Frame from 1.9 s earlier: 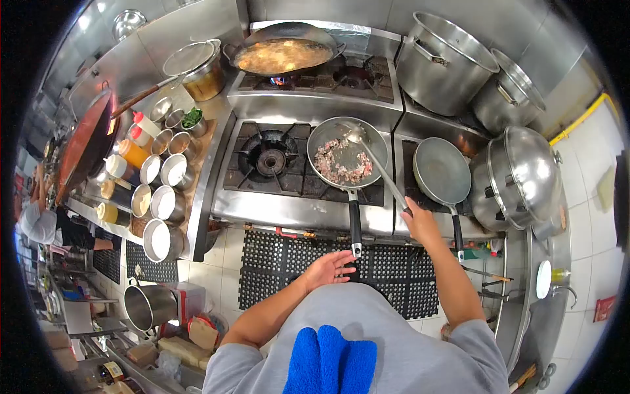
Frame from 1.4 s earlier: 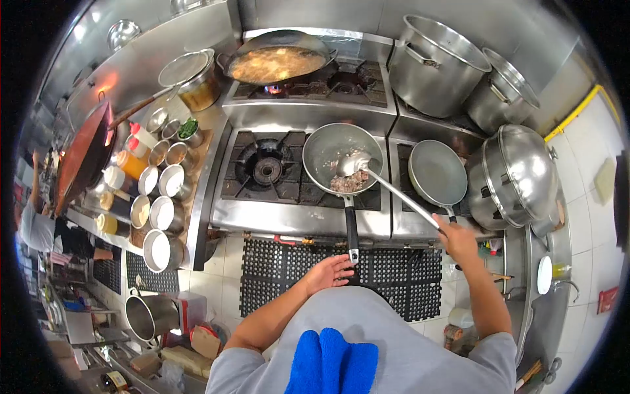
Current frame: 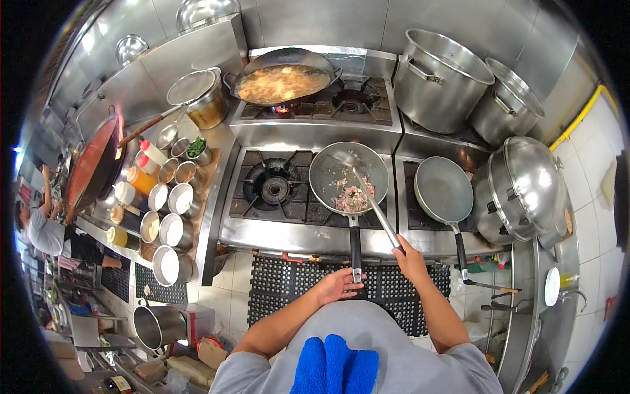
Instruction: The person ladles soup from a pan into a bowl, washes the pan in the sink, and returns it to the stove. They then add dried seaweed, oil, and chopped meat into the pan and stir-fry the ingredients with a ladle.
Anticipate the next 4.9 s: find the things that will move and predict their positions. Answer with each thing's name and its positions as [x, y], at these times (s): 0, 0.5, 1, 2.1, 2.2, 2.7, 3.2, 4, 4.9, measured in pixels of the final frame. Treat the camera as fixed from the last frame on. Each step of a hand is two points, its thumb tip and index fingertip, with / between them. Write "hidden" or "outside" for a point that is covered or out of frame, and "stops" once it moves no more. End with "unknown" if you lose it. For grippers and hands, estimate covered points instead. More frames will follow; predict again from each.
long steel ladle: [371, 199] [366, 213] [383, 216] [384, 208] [376, 218] [354, 234] [369, 202] [378, 204] [382, 208]
left hand: [350, 269]/[362, 273] [350, 270]/[362, 275] [351, 272]/[362, 275] [344, 274]/[356, 276] [344, 274]/[356, 276] [341, 274]/[354, 274] [311, 262]/[316, 264] [314, 258]/[317, 258] [313, 256]/[319, 255]
right hand: [396, 250]/[399, 236] [401, 255]/[402, 241] [422, 263]/[424, 246] [408, 261]/[414, 248] [401, 268]/[408, 255] [389, 278]/[391, 270] [398, 257]/[403, 246] [411, 261]/[414, 250] [417, 259]/[420, 249]

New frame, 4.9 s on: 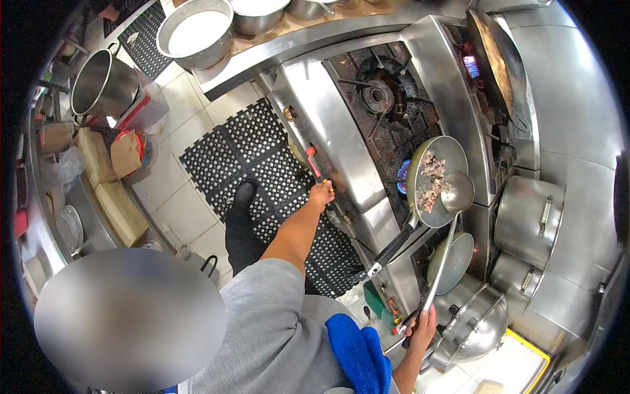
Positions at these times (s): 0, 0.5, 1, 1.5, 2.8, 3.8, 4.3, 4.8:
long steel ladle: [446, 246] [445, 247] [452, 242] [444, 237] [442, 250] [433, 270] [455, 246] [436, 263]
left hand: [329, 181]/[331, 184] [329, 180]/[331, 185] [320, 185]/[319, 194] [228, 192]/[223, 203] [254, 218]/[249, 214] [378, 268]/[376, 271] [375, 274]/[372, 276] [373, 272]/[371, 276]
right hand: [425, 311]/[428, 302] [424, 311]/[427, 302] [429, 305]/[433, 296] [422, 294]/[427, 282] [416, 306]/[420, 291] [404, 336]/[410, 322] [421, 289]/[431, 281] [409, 327]/[412, 313]

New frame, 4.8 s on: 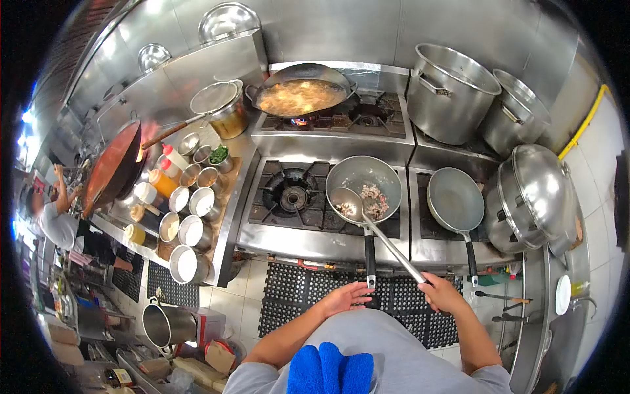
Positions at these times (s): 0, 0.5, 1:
long steel ladle: [381, 236] [403, 233] [392, 229]
right hand: [420, 286]/[420, 274] [421, 281]/[428, 268] [415, 275]/[420, 260]

